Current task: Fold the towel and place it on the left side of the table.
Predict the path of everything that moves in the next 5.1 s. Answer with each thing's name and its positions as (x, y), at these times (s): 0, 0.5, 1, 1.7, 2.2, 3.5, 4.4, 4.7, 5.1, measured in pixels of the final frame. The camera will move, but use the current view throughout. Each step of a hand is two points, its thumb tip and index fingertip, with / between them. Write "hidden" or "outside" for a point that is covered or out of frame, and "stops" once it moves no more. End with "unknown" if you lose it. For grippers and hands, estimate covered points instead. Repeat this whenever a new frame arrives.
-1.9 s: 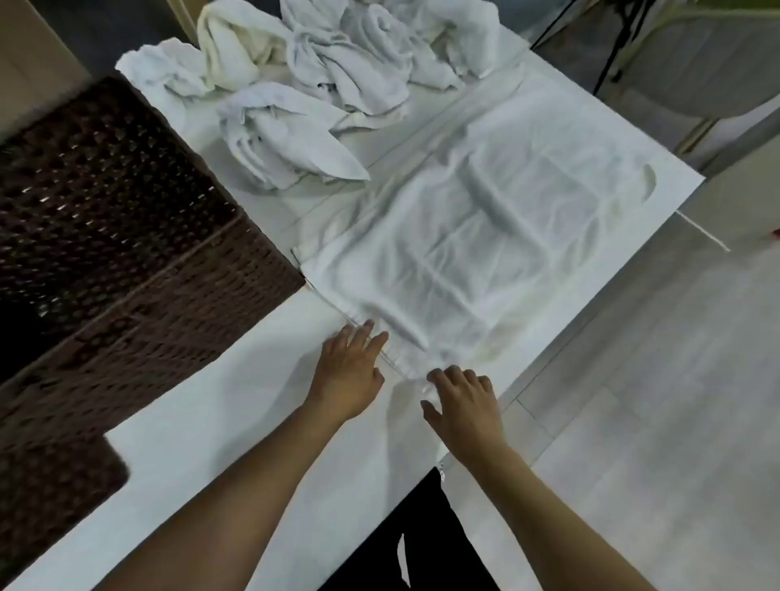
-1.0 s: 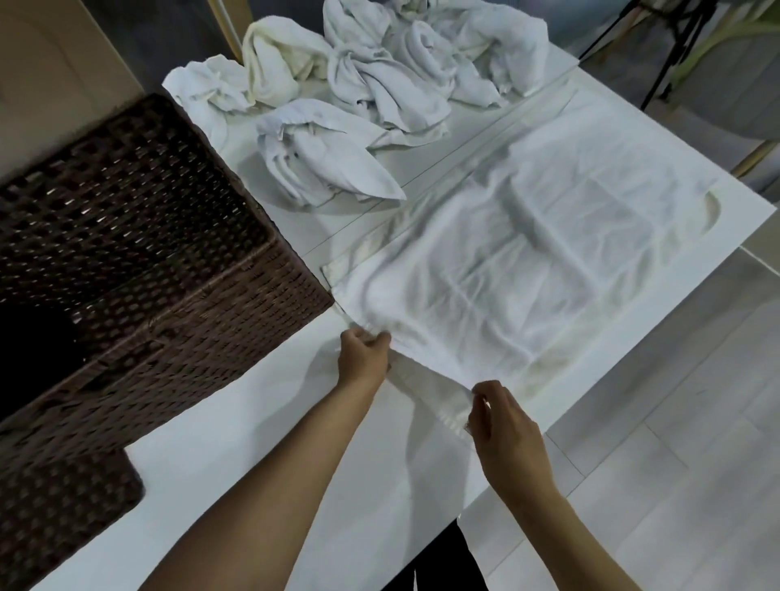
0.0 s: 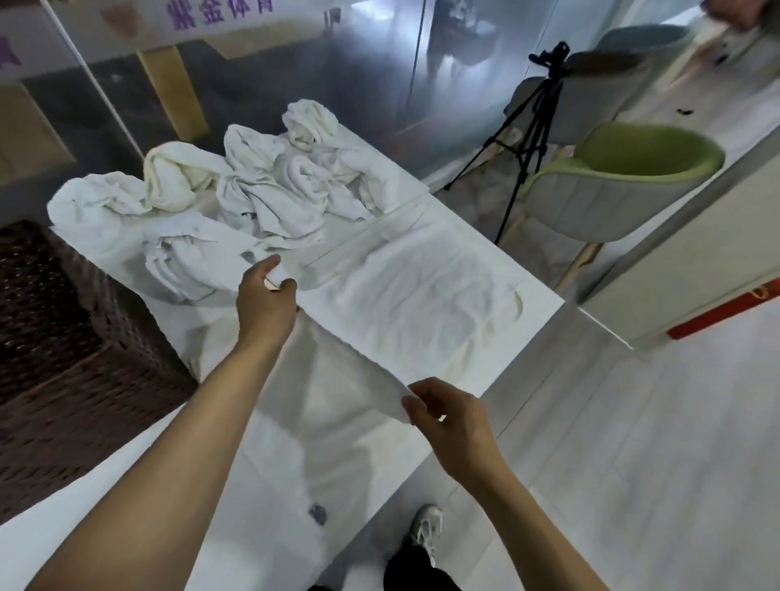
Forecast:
white towel: (396, 299) (447, 290) (456, 277) (430, 282) (436, 276) (432, 264) (408, 268) (407, 263) (408, 261)
left hand: (290, 281)/(281, 259) (386, 241)/(370, 215) (435, 190)/(420, 181) (430, 316)/(410, 307) (442, 349)/(436, 356) (426, 326)/(416, 322) (349, 270)/(341, 280) (375, 296)/(359, 306) (387, 288)/(376, 289)
right hand: (409, 398)/(407, 408) (510, 322)/(509, 329) (529, 258)/(528, 262) (515, 265)/(509, 259) (514, 286)/(509, 282) (502, 233)/(504, 227) (440, 213)/(437, 215) (424, 242)/(412, 236) (417, 252)/(409, 249)

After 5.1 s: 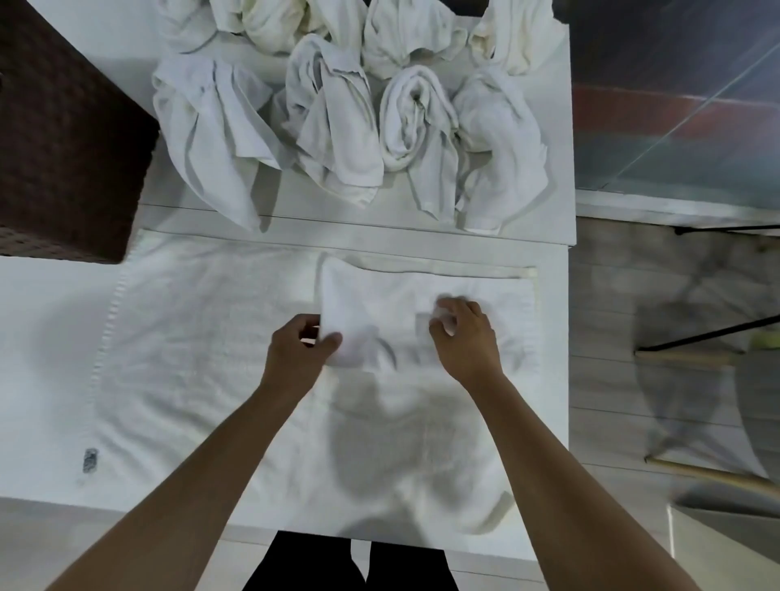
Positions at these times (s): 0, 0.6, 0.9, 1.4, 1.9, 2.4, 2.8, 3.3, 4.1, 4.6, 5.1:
white towel: (417, 320) (467, 318) (476, 322) (471, 325) (492, 316) (426, 323) (216, 389) outside outside outside outside
left hand: (337, 336)/(328, 325) (453, 368)/(457, 338) (448, 378)/(458, 343) (436, 363)/(427, 334) (480, 347)/(466, 338) (395, 358)/(405, 344) (104, 449)/(88, 418) outside outside outside outside
right hand: (435, 322)/(436, 306) (506, 300)/(509, 301) (532, 303)/(532, 300) (514, 355)/(507, 348) (524, 351)/(524, 327) (465, 331)/(460, 271) (226, 389)/(221, 375) outside outside outside outside

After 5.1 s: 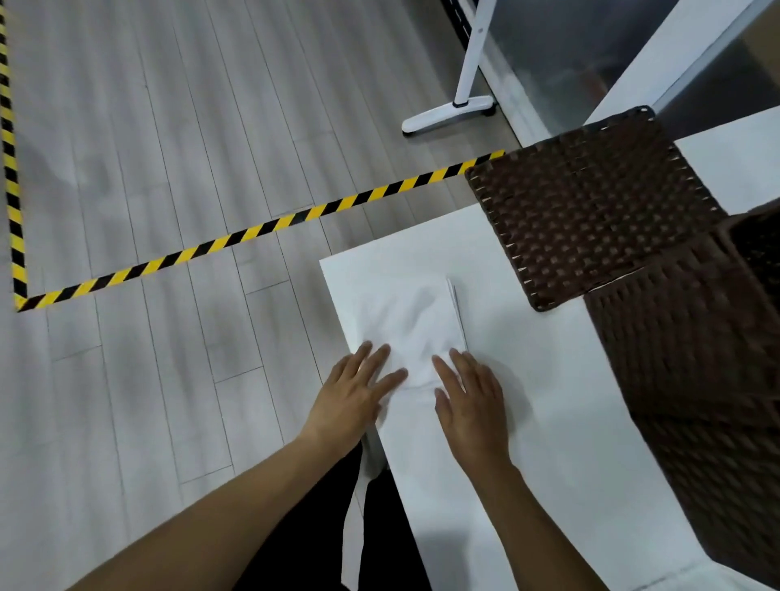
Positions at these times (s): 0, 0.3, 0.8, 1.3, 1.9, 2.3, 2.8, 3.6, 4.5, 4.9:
white towel: (408, 331) (395, 295) (397, 280) (397, 280) (397, 280) (397, 280) (397, 280) hidden hidden hidden
left hand: (366, 422)/(396, 373) (377, 361)/(395, 326) (414, 347)/(426, 321) (535, 418)/(576, 410) outside outside outside outside outside outside
right hand: (442, 392)/(440, 359) (438, 344)/(432, 313) (459, 351)/(482, 313) (593, 494)/(653, 478) outside outside outside outside outside outside

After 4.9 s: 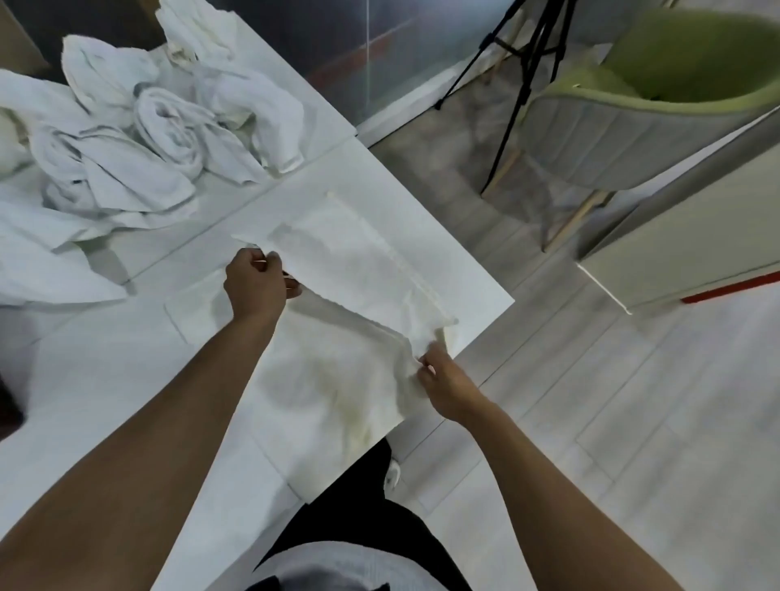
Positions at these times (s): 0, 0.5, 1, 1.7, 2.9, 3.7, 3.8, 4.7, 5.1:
stained cream towel: (335, 341) (348, 339) (339, 337) (336, 314) (339, 313) (330, 305) (334, 308) (328, 316) (317, 300)
left hand: (272, 257)/(273, 263) (276, 193)/(276, 203) (358, 270)/(342, 256) (335, 455)/(309, 434) (279, 461)/(275, 442) (200, 302)/(207, 306) (199, 297)/(207, 301) (225, 341)/(208, 335) (284, 380)/(262, 380)
right hand: (425, 368)/(424, 372) (447, 341)/(440, 353) (477, 320)/(475, 324) (477, 331)/(479, 317) (465, 311)/(466, 305) (368, 198)/(376, 201) (359, 195)/(369, 201) (326, 293)/(306, 274) (336, 279)/(301, 267)

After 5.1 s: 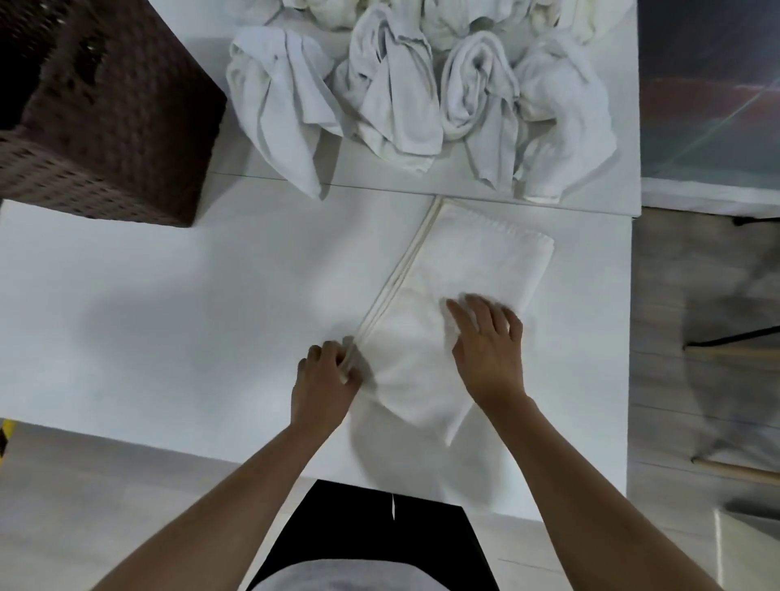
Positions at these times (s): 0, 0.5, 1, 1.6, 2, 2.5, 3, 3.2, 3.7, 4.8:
stained cream towel: (441, 311) (450, 311) (434, 316) (441, 354) (428, 346) (424, 341) (427, 341) (432, 339) (430, 383) (183, 412)
left hand: (355, 377)/(341, 359) (365, 384)/(395, 349) (431, 428)/(425, 377) (396, 346)/(414, 358) (390, 345)/(390, 335) (392, 344)/(365, 314) (415, 354)/(414, 315) (419, 355)/(410, 316) (387, 390)/(365, 363) (130, 452)/(111, 439)
right hand: (476, 340)/(457, 302) (456, 431)/(457, 376) (482, 383)/(472, 366) (507, 344)/(507, 357) (491, 322)/(498, 335) (480, 301)/(486, 306) (477, 302)/(492, 312) (476, 332)/(494, 320) (473, 388)/(494, 383) (195, 391)/(213, 378)

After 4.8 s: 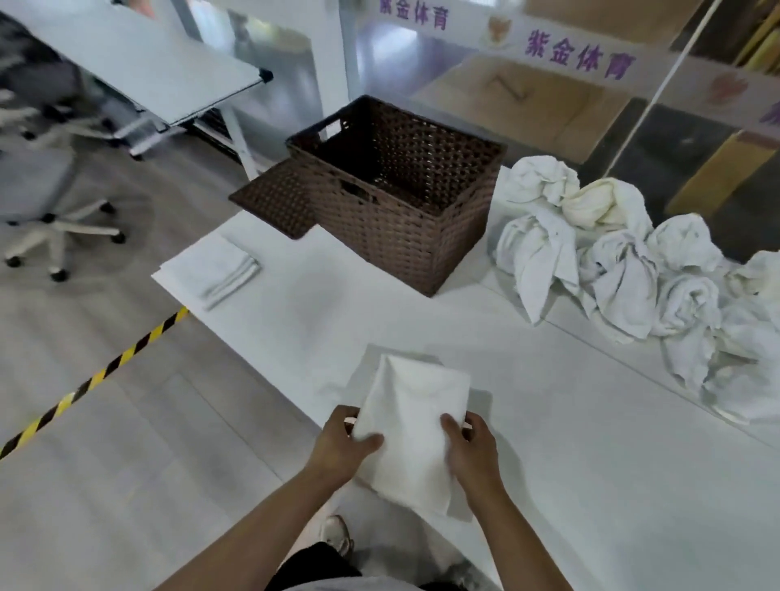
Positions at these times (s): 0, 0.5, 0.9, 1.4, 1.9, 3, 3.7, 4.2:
stained cream towel: (411, 426) (298, 383) (288, 323) (283, 311) (274, 305) stops
left hand: (383, 434)/(364, 417) (254, 384)/(249, 361) (249, 314)/(257, 292) (256, 336)/(267, 300) (247, 322)/(263, 298) (394, 372)/(414, 359) (502, 368)/(518, 357) (534, 302)/(548, 287)
right hand: (446, 416)/(451, 414) (317, 365)/(327, 364) (302, 316)/(314, 315) (283, 337)/(298, 300) (272, 321)/(288, 290) (433, 407)/(460, 383) (564, 406)/(580, 384) (584, 347)/(592, 329)

